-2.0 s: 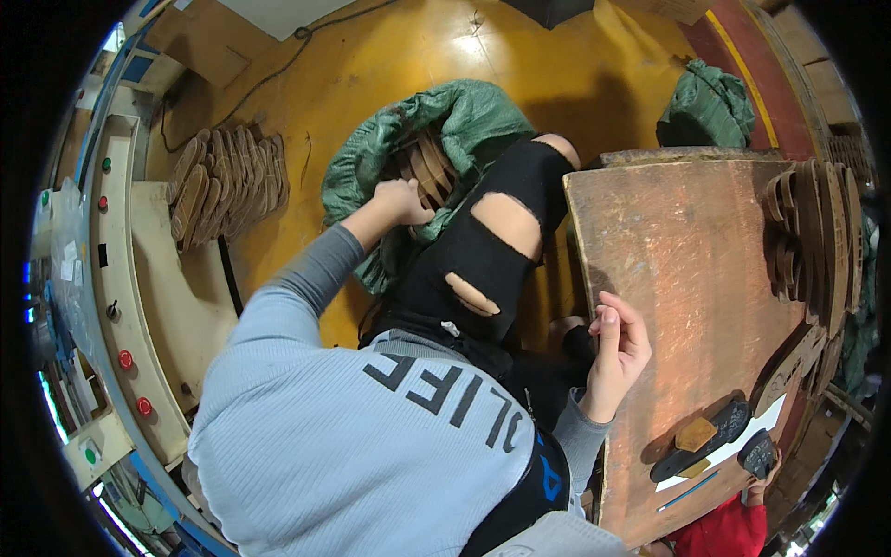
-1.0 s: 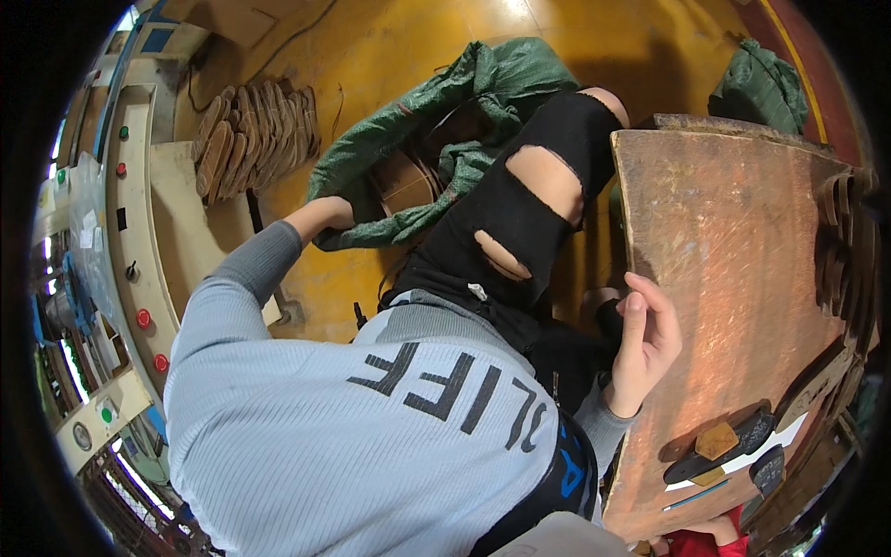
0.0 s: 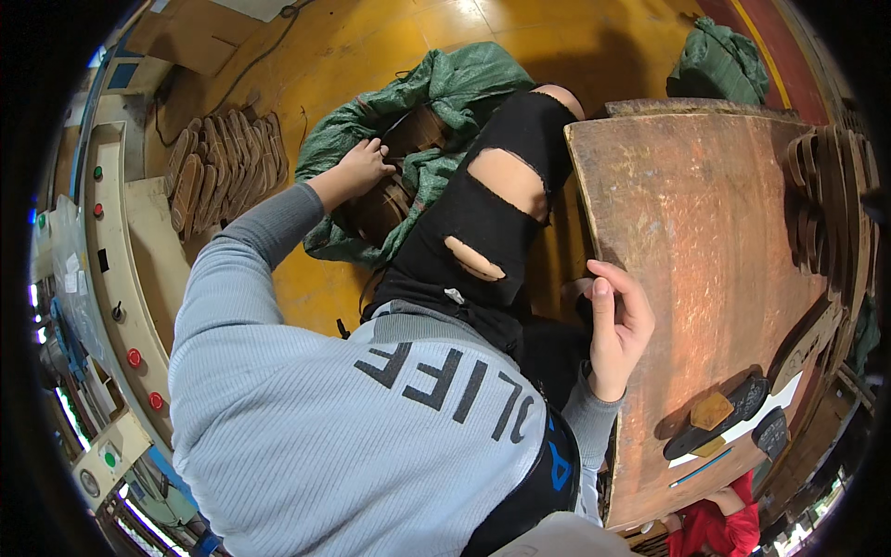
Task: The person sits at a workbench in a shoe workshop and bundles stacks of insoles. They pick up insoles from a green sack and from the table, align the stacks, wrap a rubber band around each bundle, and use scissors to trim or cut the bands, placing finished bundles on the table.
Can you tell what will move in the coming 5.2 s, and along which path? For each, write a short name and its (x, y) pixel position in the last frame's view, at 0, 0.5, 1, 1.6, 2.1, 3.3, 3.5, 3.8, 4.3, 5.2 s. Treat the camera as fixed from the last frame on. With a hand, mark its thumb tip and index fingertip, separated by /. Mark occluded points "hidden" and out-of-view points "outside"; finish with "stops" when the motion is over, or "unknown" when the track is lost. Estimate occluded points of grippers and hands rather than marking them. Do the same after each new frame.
green woven sack: (411, 139) (411, 139) (411, 139) (419, 119) (423, 105) (392, 135) (394, 129) (382, 133) (599, 385) (599, 385)
stack of brown insoles: (379, 203) (386, 159) (708, 289) (699, 292) (699, 299) (697, 295) (697, 296) (699, 297) (699, 295) (700, 283)
banded pair of brown insoles: hidden hidden hidden hidden hidden hidden hidden hidden (364, 202) (676, 223)
left hand: (357, 187)/(390, 168) (344, 172)/(361, 130) (666, 330)/(700, 179) (490, 119)/(480, 99) (546, 74)/(553, 80) (315, 202)/(317, 187) (341, 201)/(348, 189) (338, 231)/(354, 212) (362, 236)/(368, 232) (704, 148)/(708, 123)
right hand: (595, 282)/(593, 267) (596, 280)/(593, 266) (696, 346)/(724, 306) (719, 322)/(748, 310) (719, 329)/(741, 317) (721, 324)/(741, 314) (722, 325)/(740, 314) (723, 326)/(740, 317) (722, 325)/(739, 315) (693, 350)/(712, 332)

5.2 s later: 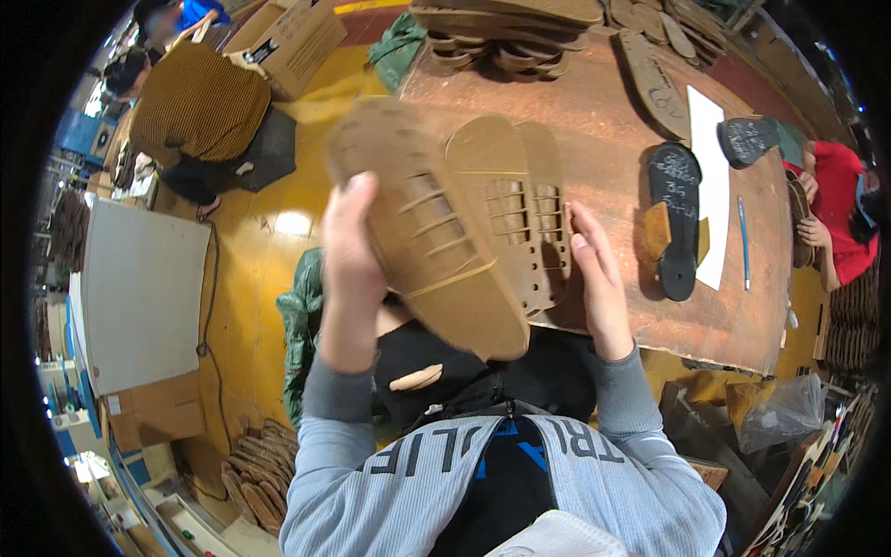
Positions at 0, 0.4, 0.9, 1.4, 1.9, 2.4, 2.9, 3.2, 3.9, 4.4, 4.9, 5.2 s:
stack of brown insoles: (512, 209) (513, 198) (520, 205) (448, 216) (466, 219) (465, 220) (461, 223) (464, 268) (497, 229) (495, 232) (493, 233) (502, 204)
banded pair of brown insoles: (425, 230) (463, 227) (505, 220) (421, 227) (444, 241) (453, 254) (451, 249) (456, 297) (473, 257) (475, 256) (475, 257) (488, 236)
yellow rubber band: hidden hidden hidden hidden hidden hidden hidden hidden (571, 218) (567, 231) (567, 231) (692, 275)
yellow rubber band: hidden hidden hidden hidden hidden hidden hidden hidden (451, 217) (452, 209) (452, 206) (481, 192)
left hand: (357, 198)/(364, 166) (433, 202)/(423, 173) (479, 188)/(462, 158) (381, 170)/(407, 120) (474, 200)/(491, 160) (494, 218)/(454, 149) (433, 259)/(470, 149) (416, 306)/(454, 210) (444, 258)/(489, 163) (442, 260)/(495, 162) (444, 258)/(494, 161) (455, 248)/(475, 153)
right hand: (573, 238)/(574, 205) (536, 218)/(557, 185) (544, 184)/(546, 157) (493, 240)/(499, 182) (424, 335)/(458, 221) (499, 278)/(507, 158) (511, 265)/(505, 147) (520, 317)/(499, 216) (603, 208)/(576, 187) (581, 225)/(574, 224) (591, 231)/(584, 220) (684, 252)/(684, 252)

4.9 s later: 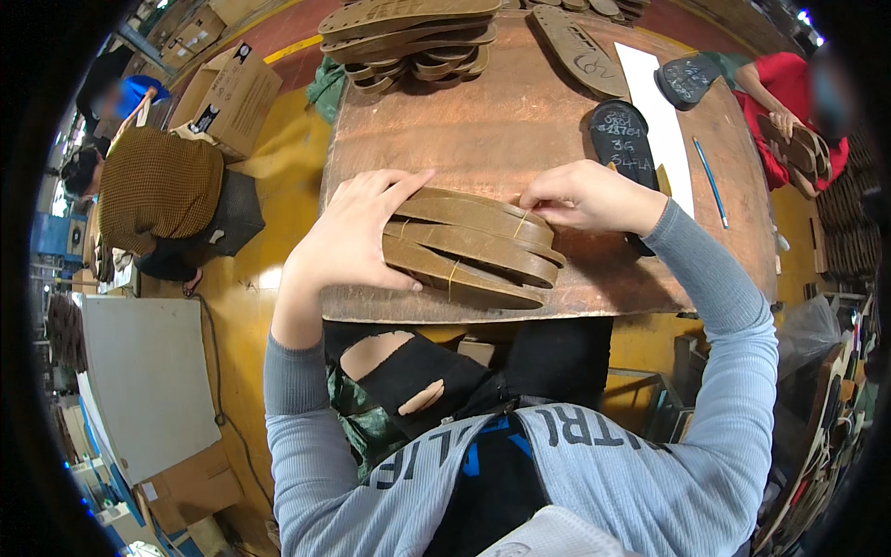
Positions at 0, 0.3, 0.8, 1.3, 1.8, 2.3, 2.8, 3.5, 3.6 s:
stack of brown insoles: (448, 244) (451, 214) (439, 234) (432, 240) (431, 233) (449, 214) (436, 231) (445, 237) (446, 237)
banded pair of brown insoles: (437, 272) (445, 247) (445, 247) (441, 253) (441, 246) (451, 244) (447, 253) (453, 259) (454, 259)
yellow rubber band: (522, 221) (653, 231) hidden hidden hidden hidden hidden hidden hidden
yellow rubber band: (402, 228) (428, 207) (407, 209) (407, 223) (508, 211) (609, 206) (523, 200) (338, 206) (342, 211)
left hand: (410, 280)/(431, 174) (417, 267)/(413, 172) (434, 261)/(396, 136) (436, 267)/(381, 135) (435, 264)/(393, 134) (427, 258)/(423, 169) (434, 272)/(423, 170) (442, 279)/(398, 205) (441, 280)/(400, 208)
right hand: (545, 215)/(536, 206) (639, 210)/(640, 210) (437, 198)/(428, 190) (421, 215)/(419, 206) (448, 208)/(439, 199) (625, 218)/(618, 205) (468, 220)/(459, 209) (348, 200)/(341, 207) (350, 207)/(345, 213)

